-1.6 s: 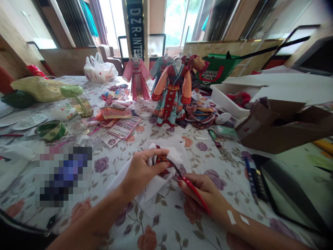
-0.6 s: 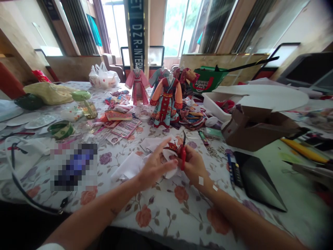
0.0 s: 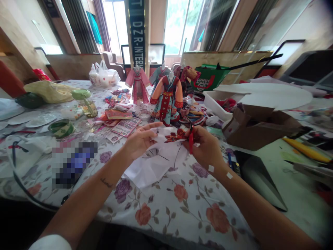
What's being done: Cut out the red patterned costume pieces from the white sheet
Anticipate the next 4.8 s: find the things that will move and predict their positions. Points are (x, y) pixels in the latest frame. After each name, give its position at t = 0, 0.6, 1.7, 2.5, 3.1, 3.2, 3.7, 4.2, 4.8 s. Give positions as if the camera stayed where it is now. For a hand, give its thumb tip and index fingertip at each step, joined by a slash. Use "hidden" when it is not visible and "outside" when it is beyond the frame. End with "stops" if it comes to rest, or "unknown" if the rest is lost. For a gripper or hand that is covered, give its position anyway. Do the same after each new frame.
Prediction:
red-handled scissors: (191, 139) (178, 151) (177, 155) (168, 153) (205, 147) (213, 143) (177, 146) (183, 142) (189, 139)
white sheet with red patterned pieces: (162, 149) (157, 163) (154, 161) (154, 159) (166, 154) (167, 154) (163, 153) (168, 154) (170, 154)
left hand: (157, 134)/(162, 123) (161, 161)/(167, 149) unknown
right hand: (182, 140)/(186, 137) (171, 157)/(173, 154) (164, 158)/(169, 157) (164, 162)/(166, 155) (193, 148)/(201, 147) (199, 143)/(206, 144) (165, 155)/(170, 145) (171, 146)/(178, 142) (175, 137)/(182, 139)

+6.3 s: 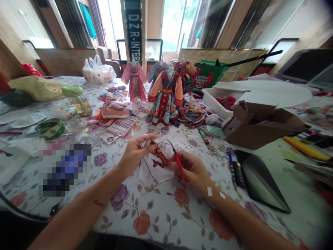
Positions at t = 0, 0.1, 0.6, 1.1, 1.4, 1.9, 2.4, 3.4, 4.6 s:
red-handled scissors: (178, 162) (186, 158) (181, 174) (182, 172) (182, 173) (181, 175) stops
left hand: (157, 145)/(157, 136) (157, 146)/(157, 137) (158, 145)/(158, 141) (157, 144)/(160, 140) (159, 149)/(161, 144) (161, 150)/(161, 146) stops
right hand: (170, 162)/(172, 163) (175, 156)/(175, 161) (169, 171)/(175, 182) (171, 168)/(177, 181) (168, 170)/(176, 183) (167, 173)/(175, 183) (167, 173)/(174, 183) (164, 175)/(175, 183) (166, 173)/(176, 182)

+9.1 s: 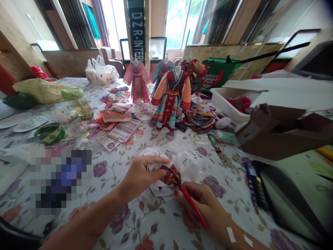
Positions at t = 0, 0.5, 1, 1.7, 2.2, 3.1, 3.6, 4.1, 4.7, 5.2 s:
red-handled scissors: (188, 196) (188, 196) (190, 193) (187, 188) (187, 189) (193, 183) (212, 169) (197, 181) (204, 176) (210, 179)
white sheet with red patterned pieces: (169, 176) (168, 176) (167, 176) (146, 167) (146, 167) (154, 166) (175, 168) (170, 175) (179, 179) (181, 178)
left hand: (168, 171)/(170, 162) (168, 170)/(170, 162) (164, 163)/(163, 154) (110, 163)/(95, 154) (119, 152)/(108, 134) (143, 152)/(142, 141) (178, 156)/(175, 142) (159, 151)/(158, 148) (163, 153)/(157, 148) (168, 161)/(165, 154)
right hand: (172, 194)/(184, 203) (173, 193)/(185, 203) (175, 186)/(185, 200) (177, 183)/(185, 197) (177, 182)/(187, 199) (177, 180)/(183, 175) (189, 170)/(197, 164) (184, 181)/(193, 182) (186, 170)/(194, 169) (188, 178)/(198, 174)

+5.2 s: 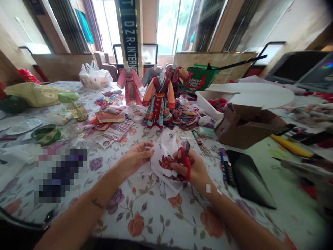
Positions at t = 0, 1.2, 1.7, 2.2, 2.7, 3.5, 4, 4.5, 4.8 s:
red-handled scissors: (187, 161) (191, 162) (193, 162) (178, 177) stops
white sheet with red patterned pieces: (165, 163) (168, 171) (164, 169) (160, 166) (158, 166) stops
left hand: (155, 150)/(153, 146) (167, 163)/(169, 159) (160, 155)/(162, 151) (156, 152)/(156, 144) (154, 151)/(154, 144) (156, 156)/(156, 147) stops
right hand: (170, 162)/(179, 159) (179, 152)/(186, 155) (186, 153)/(185, 165) (166, 171)/(171, 184) (166, 172)/(173, 185) (165, 173)/(173, 186) (165, 173)/(169, 185) (165, 173)/(173, 188) (165, 173)/(172, 188)

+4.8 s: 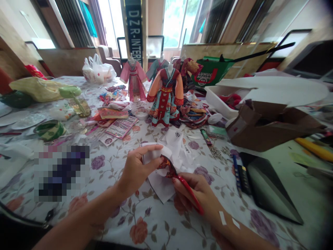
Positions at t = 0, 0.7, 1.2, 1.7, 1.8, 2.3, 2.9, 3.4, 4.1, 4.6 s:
red-handled scissors: (186, 185) (187, 186) (187, 186) (186, 186) (187, 186) (186, 186) (186, 186) (187, 186) (189, 182) (203, 164)
white sheet with red patterned pieces: (163, 172) (164, 172) (164, 172) (164, 172) (164, 172) (164, 172) (164, 172) (165, 172) (164, 170) (142, 136)
left hand: (162, 157)/(162, 148) (163, 158)/(164, 146) (163, 159)/(163, 147) (163, 158)/(163, 147) (163, 159)/(163, 147) (163, 159)/(163, 147) (164, 160)/(164, 148) (164, 160)/(164, 148) (163, 156)/(161, 143) (124, 102)/(121, 85)
right hand: (172, 177)/(180, 195) (171, 179)/(181, 194) (172, 177)/(181, 195) (173, 177)/(180, 195) (173, 178)/(181, 195) (172, 178)/(181, 194) (172, 177)/(179, 193) (172, 177)/(180, 194) (176, 173)/(184, 190) (194, 155)/(189, 169)

